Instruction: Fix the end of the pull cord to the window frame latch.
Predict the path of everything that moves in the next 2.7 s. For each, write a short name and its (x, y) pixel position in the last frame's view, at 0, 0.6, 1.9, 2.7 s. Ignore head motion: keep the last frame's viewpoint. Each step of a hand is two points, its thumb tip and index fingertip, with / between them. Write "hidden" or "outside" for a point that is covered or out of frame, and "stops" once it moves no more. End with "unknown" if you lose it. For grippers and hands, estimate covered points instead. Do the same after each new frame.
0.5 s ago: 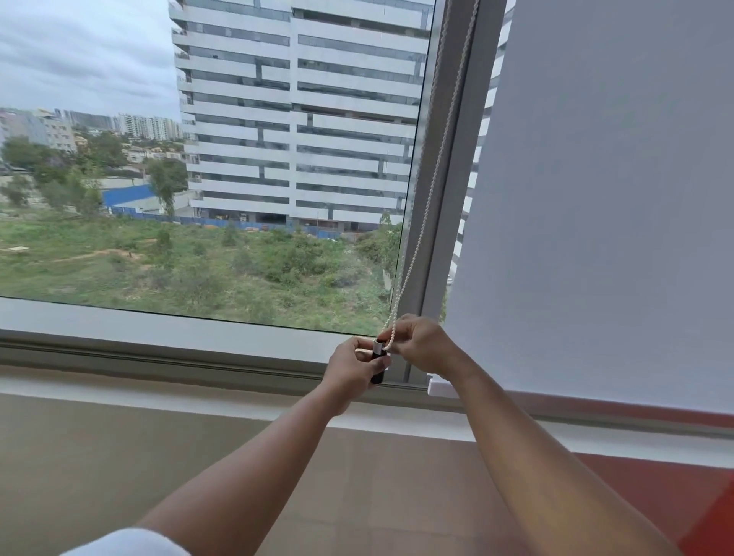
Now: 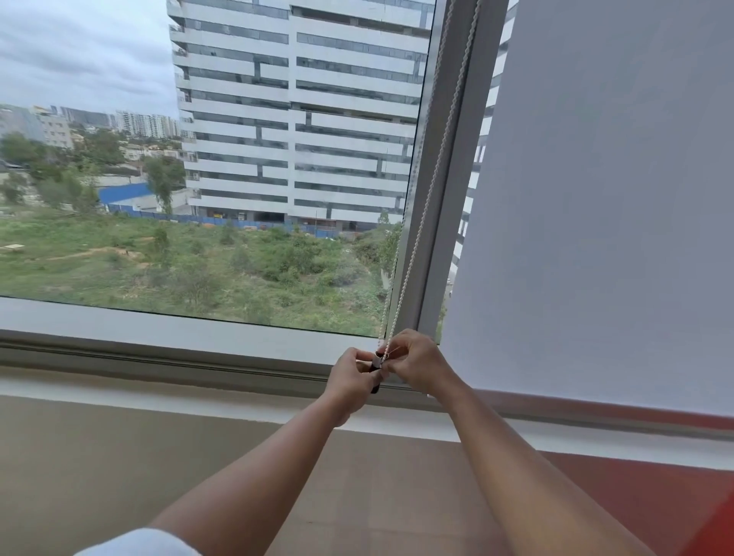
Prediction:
white beaded pull cord: (432, 189) (424, 184) (447, 182) (449, 190)
black cord weight with metal clip: (376, 374) (384, 370) (403, 374) (411, 378)
left hand: (389, 368)/(375, 363) (397, 364)/(382, 358) (401, 374)/(398, 359) (397, 372)/(392, 361)
right hand: (387, 369)/(383, 359) (396, 363)/(391, 352) (414, 371)/(410, 359) (419, 378)/(420, 359)

